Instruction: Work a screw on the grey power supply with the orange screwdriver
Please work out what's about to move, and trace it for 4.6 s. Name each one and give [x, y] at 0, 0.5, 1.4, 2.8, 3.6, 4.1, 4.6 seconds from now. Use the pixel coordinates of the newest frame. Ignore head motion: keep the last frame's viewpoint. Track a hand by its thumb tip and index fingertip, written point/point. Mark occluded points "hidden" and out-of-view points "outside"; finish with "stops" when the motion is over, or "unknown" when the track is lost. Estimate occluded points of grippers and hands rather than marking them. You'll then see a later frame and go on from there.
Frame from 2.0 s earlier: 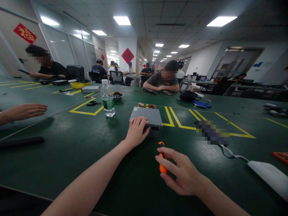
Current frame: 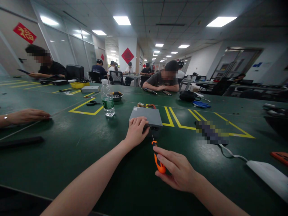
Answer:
orange and black screwdriver: [157, 155] [157, 153] [152, 154] [154, 153] [154, 153] [152, 154] [151, 154]
right hand: [159, 172]/[155, 158] [158, 170]/[155, 156] [154, 171]/[147, 159] [154, 171]/[151, 156] [153, 170]/[151, 158] [151, 173]/[148, 161] [150, 173]/[146, 164]

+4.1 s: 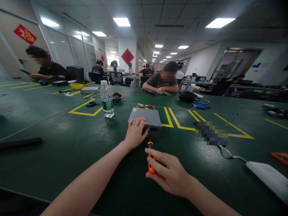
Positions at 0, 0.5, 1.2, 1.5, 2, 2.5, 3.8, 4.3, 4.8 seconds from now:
right hand: [150, 174]/[147, 162] [148, 174]/[145, 165] [154, 173]/[155, 158] [155, 171]/[148, 159] [152, 173]/[145, 159] stops

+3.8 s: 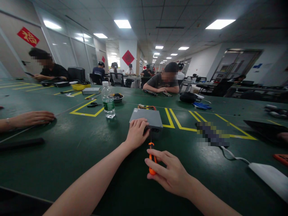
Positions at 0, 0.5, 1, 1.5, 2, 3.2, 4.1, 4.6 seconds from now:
orange and black screwdriver: [152, 156] [151, 156] [152, 156] [151, 156] [152, 157] [164, 158] [169, 156] [165, 158]
right hand: [150, 174]/[146, 162] [150, 175]/[145, 162] [152, 174]/[145, 160] [152, 175]/[148, 159] [151, 177]/[150, 161] [164, 174]/[159, 163] [169, 167]/[163, 159] [165, 173]/[160, 163]

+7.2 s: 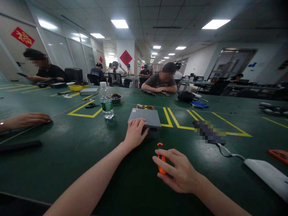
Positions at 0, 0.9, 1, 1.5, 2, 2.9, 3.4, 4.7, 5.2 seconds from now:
orange and black screwdriver: [161, 156] [162, 156] [162, 156] [164, 157] [162, 156] [155, 158] [154, 156] [149, 158] [148, 158]
right hand: [160, 173]/[155, 161] [160, 173]/[161, 159] [162, 173]/[159, 157] [159, 174]/[161, 159] [159, 173]/[161, 158] [157, 175]/[154, 162] [154, 172]/[151, 159] [149, 176]/[142, 164] [148, 176]/[145, 164]

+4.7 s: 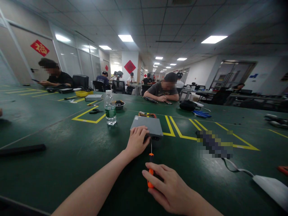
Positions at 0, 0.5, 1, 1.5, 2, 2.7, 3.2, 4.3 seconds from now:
orange and black screwdriver: [151, 168] [150, 168] [152, 168] [151, 168] [152, 168] [153, 168] [153, 168] [169, 166]
right hand: [151, 188]/[144, 174] [150, 188]/[147, 175] [152, 189]/[150, 176] [148, 189]/[147, 177] [149, 187]/[147, 175] [151, 191]/[151, 174] [151, 189]/[150, 175] [172, 182]/[164, 169]

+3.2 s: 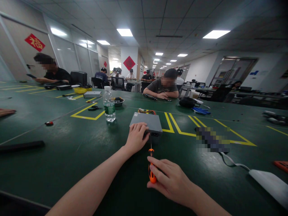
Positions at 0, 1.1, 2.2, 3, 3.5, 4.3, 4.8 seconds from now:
orange and black screwdriver: [152, 163] [168, 161] [162, 166] stops
left hand: [148, 133]/[148, 130] [148, 134]/[149, 129] [148, 133]/[148, 130] [148, 134]/[148, 130] [148, 134]/[149, 130] [144, 129]/[145, 125] [135, 124]/[132, 119]
right hand: [150, 184]/[149, 170] [171, 176]/[163, 164] [161, 184]/[155, 171] [164, 183]/[161, 171] [162, 183]/[159, 170] [160, 186]/[157, 170] [160, 184]/[157, 169]

